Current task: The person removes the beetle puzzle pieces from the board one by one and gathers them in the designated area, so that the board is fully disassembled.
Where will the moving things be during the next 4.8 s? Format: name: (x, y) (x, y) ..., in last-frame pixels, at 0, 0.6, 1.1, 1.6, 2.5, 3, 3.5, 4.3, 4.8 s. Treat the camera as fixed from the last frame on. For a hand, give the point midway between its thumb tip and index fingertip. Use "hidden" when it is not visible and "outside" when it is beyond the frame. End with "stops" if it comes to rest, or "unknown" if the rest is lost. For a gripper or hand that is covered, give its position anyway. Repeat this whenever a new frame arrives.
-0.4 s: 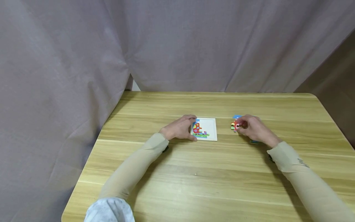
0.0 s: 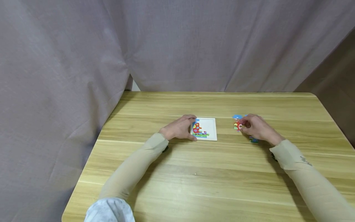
green and purple puzzle piece: (204, 134) (204, 134) (204, 134) (204, 134) (204, 135) (204, 135) (203, 134) (207, 134) (218, 134)
right hand: (245, 127) (246, 127) (241, 125) (218, 131) (210, 136) (210, 136) (210, 135) (214, 134) (225, 135)

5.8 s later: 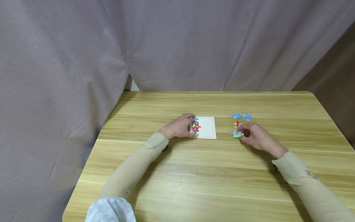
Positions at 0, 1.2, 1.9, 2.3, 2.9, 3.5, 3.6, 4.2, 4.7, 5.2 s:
blue corner puzzle piece with red and yellow tab: (196, 120) (196, 120) (196, 120) (196, 120) (196, 120) (196, 120) (196, 120) (196, 120) (206, 119) (217, 117)
right hand: (243, 135) (245, 135) (231, 128) (211, 126) (204, 124) (204, 121) (205, 120) (204, 120) (214, 118) (224, 117)

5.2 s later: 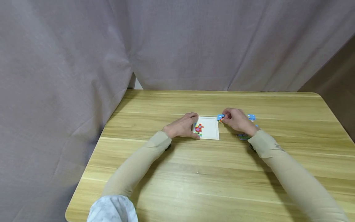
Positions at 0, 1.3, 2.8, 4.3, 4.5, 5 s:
blue corner puzzle piece with red and yellow tab: (221, 118) (228, 117) stops
right hand: (228, 118) (236, 117) (208, 126) (209, 126) (209, 126) (213, 125)

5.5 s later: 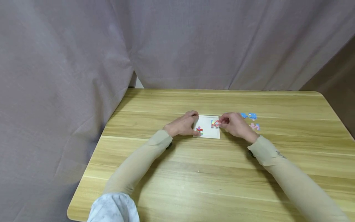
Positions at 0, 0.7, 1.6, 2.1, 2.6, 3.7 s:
red and yellow spotted edge puzzle piece: (216, 123) (229, 124) (230, 124) (229, 124) hidden (230, 125)
right hand: (225, 124) (238, 126) (239, 126) (236, 125) (222, 128) (207, 132)

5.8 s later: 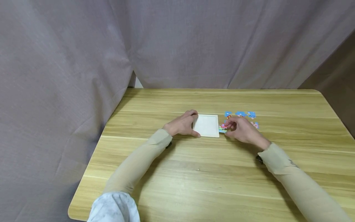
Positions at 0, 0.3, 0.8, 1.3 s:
pink and green corner puzzle piece: (223, 129) (227, 130) (230, 132) (230, 132)
right hand: (230, 131) (234, 133) (237, 135) (237, 135)

